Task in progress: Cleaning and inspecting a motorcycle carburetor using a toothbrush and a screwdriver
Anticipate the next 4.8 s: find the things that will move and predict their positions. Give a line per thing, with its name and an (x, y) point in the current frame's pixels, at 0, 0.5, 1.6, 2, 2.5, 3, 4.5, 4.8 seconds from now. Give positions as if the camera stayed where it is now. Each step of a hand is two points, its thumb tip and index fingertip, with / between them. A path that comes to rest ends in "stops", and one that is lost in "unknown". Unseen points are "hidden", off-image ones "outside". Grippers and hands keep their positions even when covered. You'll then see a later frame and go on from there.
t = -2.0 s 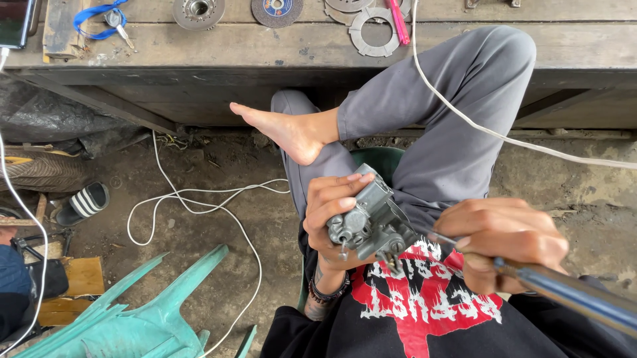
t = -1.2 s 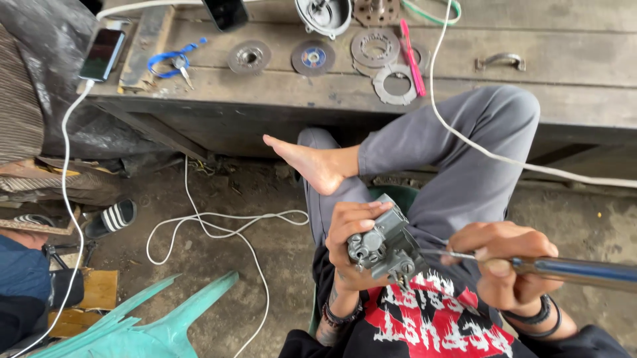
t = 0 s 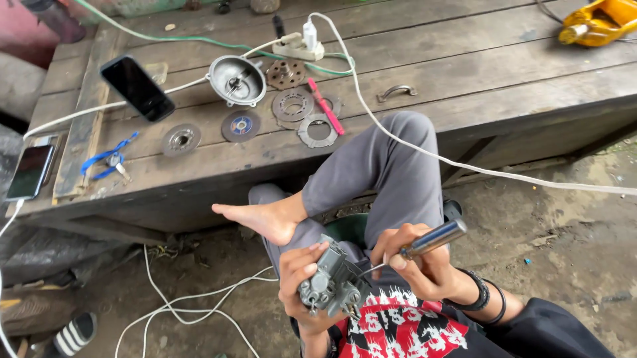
grey metal carburetor: (333, 283) (336, 281) (321, 282) (321, 278) (323, 282) (329, 290) (327, 294) (338, 295)
screwdriver with shiny blue handle: (411, 251) (415, 250) (430, 242) (406, 246) (419, 270) (415, 258) (444, 261) (437, 280)
left hand: (352, 297)/(313, 270) (357, 293)/(317, 267) (334, 313)/(305, 264) (335, 311)/(307, 263) (328, 315)/(311, 268) (333, 315)/(322, 270) (326, 314)/(322, 306) (350, 301)/(347, 307)
right hand: (393, 255)/(389, 260) (397, 261)/(392, 266) (411, 248)/(407, 252) (387, 257)/(382, 261) (395, 278)/(389, 279) (396, 268)/(390, 271) (435, 264)/(429, 261) (403, 285)/(399, 288)

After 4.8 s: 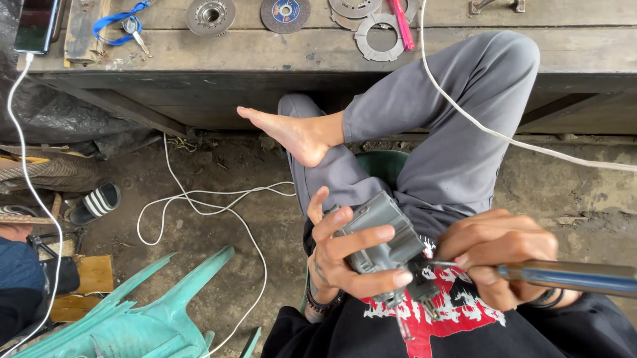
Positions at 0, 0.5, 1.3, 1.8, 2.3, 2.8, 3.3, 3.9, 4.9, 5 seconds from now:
grey metal carburetor: (383, 249) (386, 243) (386, 243) (386, 237) (390, 245) (397, 246) (401, 249) (404, 252) stops
screwdriver with shiny blue handle: (527, 271) (528, 245) (529, 244) (535, 248) (517, 275) (512, 274) (515, 255) (522, 227) (525, 234) (524, 239)
left hand: (395, 257)/(393, 266) (393, 261)/(402, 261) (385, 270)/(400, 254) (396, 248)/(400, 249) (402, 257)/(401, 263) (413, 253)/(411, 262) (416, 255)/(417, 262) (421, 265)/(417, 272) (427, 264)/(425, 268) (427, 265)/(419, 268)
right hand: (478, 265)/(465, 264) (486, 245)/(473, 245) (488, 245)/(478, 244) (510, 236)/(504, 237) (469, 270)/(457, 264) (465, 267)/(458, 258) (473, 255)/(461, 250) (474, 225)/(472, 232) (487, 232)/(479, 239) (478, 237)/(469, 241)

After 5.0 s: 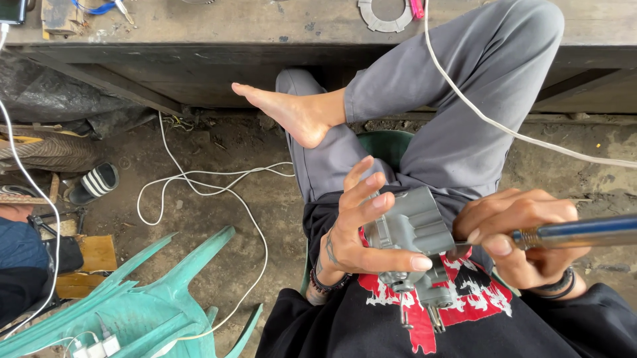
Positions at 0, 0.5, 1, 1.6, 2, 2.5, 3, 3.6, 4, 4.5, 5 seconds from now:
grey metal carburetor: (411, 244) (404, 239) (405, 237) (403, 238) (411, 233) (407, 233) (405, 230) (406, 235) (408, 237) (403, 238) (395, 238)
screwdriver with shiny blue handle: (539, 237) (530, 270) (532, 264) (531, 249) (538, 241) (541, 248) (537, 267) (535, 262) (539, 238) (533, 240) (530, 256)
left hand: (431, 259)/(423, 264) (416, 255)/(417, 259) (425, 252)/(419, 255) (413, 255)/(417, 255) (413, 245)/(426, 249) (415, 243)/(422, 248) (405, 250)/(419, 241) (415, 244)/(420, 249) (409, 253)/(423, 254) (408, 257)/(417, 257) (381, 260)/(407, 258)
right hand: (489, 233)/(478, 236) (487, 259)/(475, 255) (488, 258)/(479, 255) (488, 240)/(474, 241) (491, 225)/(479, 231) (488, 231)/(477, 239) (494, 253)/(489, 251) (487, 248)/(477, 247) (494, 226)/(483, 235) (491, 226)/(475, 232) (477, 252)/(464, 244)

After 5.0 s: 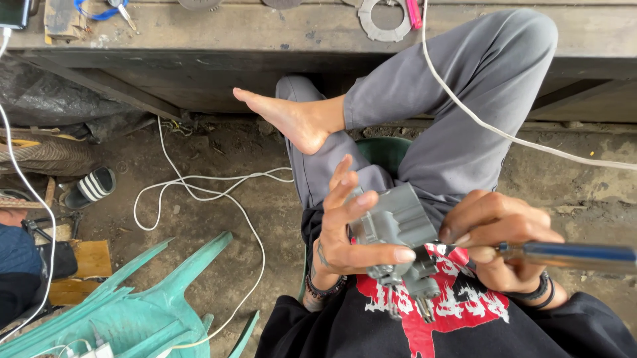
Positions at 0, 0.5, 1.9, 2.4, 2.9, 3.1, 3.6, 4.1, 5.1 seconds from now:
grey metal carburetor: (395, 239) (390, 237) (277, 239) (288, 210) (291, 208) (304, 217) (305, 212) (343, 215) (378, 242)
screwdriver with shiny blue handle: (527, 252) (546, 218) outside (346, 18) outside stops
pink toothbrush: (414, 13) (414, 13) (414, 13) (414, 13) outside outside (434, 190) (422, 219) (441, 210)
left hand: (381, 260)/(406, 258) (394, 272)/(362, 269) (255, 260)/(226, 221) (260, 251)/(270, 162) (262, 255)/(265, 158) (280, 265)/(287, 165) (299, 260)/(288, 168) (371, 261)/(332, 171) (388, 267)/(388, 245)
right hand: (476, 251)/(463, 244) (466, 222)/(451, 227) (486, 167)/(470, 172) (354, 39)/(344, 7) (411, 13)/outside (422, 14)/outside (462, 174)/(449, 191) (446, 218)/(444, 206) (454, 205)/(463, 197)

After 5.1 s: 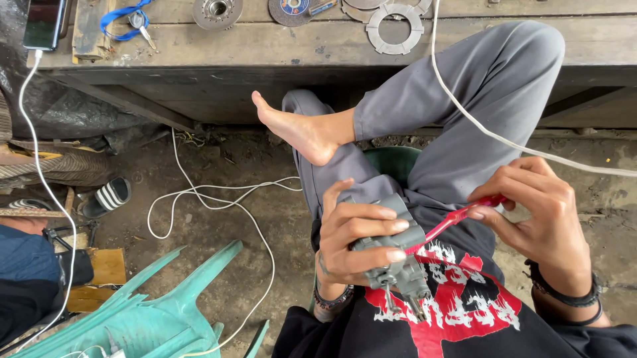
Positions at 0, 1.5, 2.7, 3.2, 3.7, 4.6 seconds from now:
grey metal carburetor: (390, 251) (380, 232) (363, 207) (367, 212) (355, 203) (338, 226)
pink toothbrush: (453, 219) (471, 200) (442, 212) (445, 232) (436, 228) (458, 219)
left hand: (400, 276)/(400, 254) (418, 269)/(374, 247) (389, 246)/(347, 161) (403, 250)/(358, 175) (346, 240)/(333, 155) (310, 268)/(327, 179)
right hand: (466, 214)/(475, 206) (490, 188)/(499, 185) (455, 213)/(464, 202) (467, 226)/(465, 241) (464, 226)/(467, 222) (491, 221)/(500, 215)

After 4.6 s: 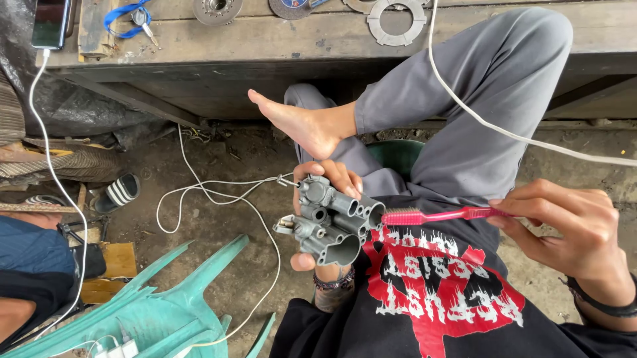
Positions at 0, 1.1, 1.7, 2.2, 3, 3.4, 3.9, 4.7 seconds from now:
grey metal carburetor: (331, 221) (384, 241) (382, 240) (387, 244) (369, 250) (355, 242) (374, 247) (425, 237)
pink toothbrush: (453, 214) (459, 210) (469, 228) (460, 223) (480, 228) (453, 222) (445, 237) (472, 242)
left hand: (304, 262)/(321, 175) (401, 291)/(396, 216) (393, 297)/(392, 226) (400, 301)/(404, 223) (373, 260)/(324, 231) (401, 271)/(297, 226) (412, 302)/(331, 208) (443, 285)/(447, 211)
right hand: (489, 215)/(498, 209) (483, 214)/(500, 207) (500, 229)/(521, 223) (479, 225)/(494, 217) (490, 245)/(482, 224) (473, 239)/(468, 226) (460, 234)/(446, 222) (488, 241)/(487, 217)

